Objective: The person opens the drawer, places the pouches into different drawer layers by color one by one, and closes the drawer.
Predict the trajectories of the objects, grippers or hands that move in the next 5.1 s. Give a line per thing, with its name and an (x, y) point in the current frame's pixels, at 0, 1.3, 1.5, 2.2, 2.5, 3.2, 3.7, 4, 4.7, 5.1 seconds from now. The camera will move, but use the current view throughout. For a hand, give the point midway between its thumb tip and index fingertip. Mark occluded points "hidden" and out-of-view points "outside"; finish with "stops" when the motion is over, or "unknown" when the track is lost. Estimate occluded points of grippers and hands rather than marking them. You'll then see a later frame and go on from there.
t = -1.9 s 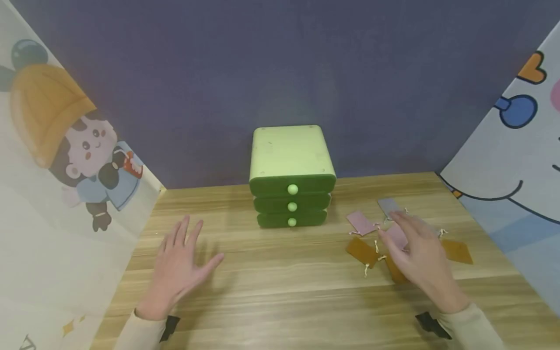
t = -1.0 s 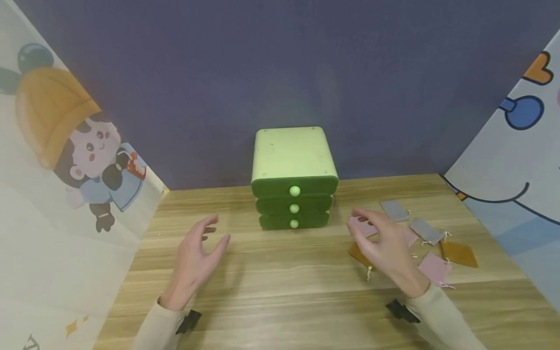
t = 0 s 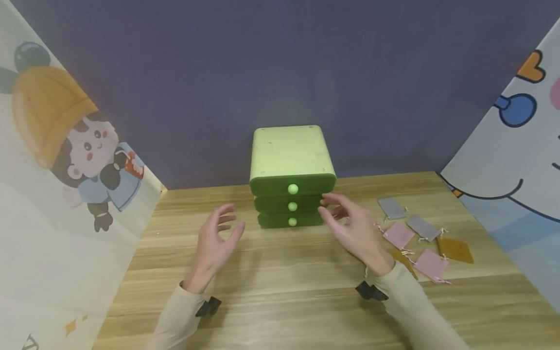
green drawer with round knob: (292, 185) (292, 185) (292, 185) (293, 189) (293, 192) (295, 198) (296, 203) (297, 206) (297, 212) (298, 212)
left hand: (240, 216) (253, 196) stops
right hand: (324, 205) (293, 193) (293, 192) (295, 198) (295, 202) (297, 212) (299, 221) (300, 225) (303, 237) (312, 240)

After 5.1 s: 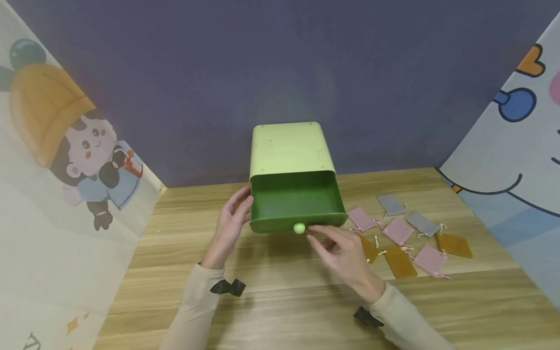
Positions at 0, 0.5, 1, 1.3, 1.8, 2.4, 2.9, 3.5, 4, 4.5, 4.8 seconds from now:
orange drawstring pouch: (369, 249) (369, 249) (369, 249) (369, 249) (369, 249) (362, 246) (360, 246) (366, 240) (366, 219) (367, 205) (363, 199)
right hand: (312, 237) (330, 245) (346, 247) (355, 245) (366, 246) (367, 249) (369, 251) (370, 241) (372, 219) (374, 205) (370, 199)

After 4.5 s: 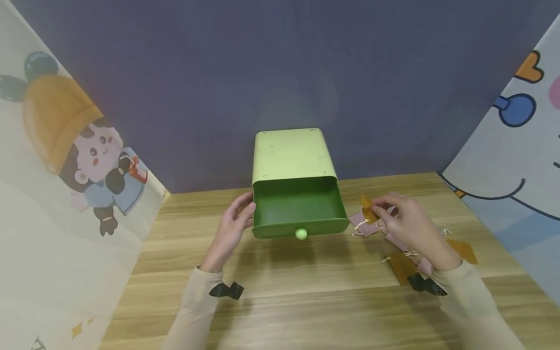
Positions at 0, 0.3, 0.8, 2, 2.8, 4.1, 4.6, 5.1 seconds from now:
orange drawstring pouch: (368, 209) (364, 203) (358, 191) (315, 192) (299, 208) stops
right hand: (376, 209) (372, 204) (365, 193) (321, 194) (312, 199) (352, 209) (365, 223) (376, 238)

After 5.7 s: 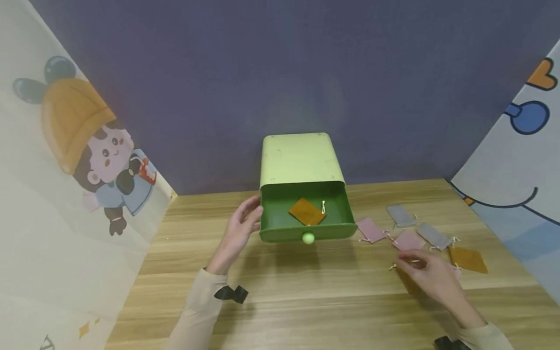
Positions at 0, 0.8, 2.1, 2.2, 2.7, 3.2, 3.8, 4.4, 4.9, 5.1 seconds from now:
orange drawstring pouch: (407, 281) (406, 278) (406, 277) (408, 274) (418, 261) (419, 251) (409, 239) (394, 231) (384, 220) (382, 217)
right hand: (402, 262) (406, 274) (404, 267) (406, 264) (420, 249) (423, 238) (413, 227) (400, 218) (392, 210) (388, 206)

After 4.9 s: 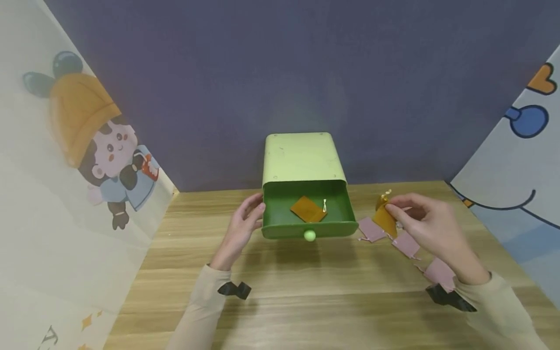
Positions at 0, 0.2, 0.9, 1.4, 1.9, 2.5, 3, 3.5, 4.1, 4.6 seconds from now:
orange drawstring pouch: (385, 219) (383, 216) (368, 200) (350, 198) (331, 200) (323, 201) (319, 201) (318, 209) stops
right hand: (392, 209) (389, 206) (371, 194) (352, 190) (333, 194) (324, 196) (321, 196) (323, 196) (338, 195) (360, 203)

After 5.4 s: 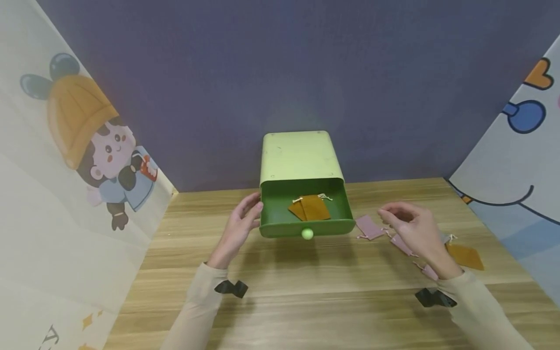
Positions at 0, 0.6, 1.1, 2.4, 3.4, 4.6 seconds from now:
right hand: (383, 213) (400, 222) (419, 229) (455, 243) (474, 254) unknown

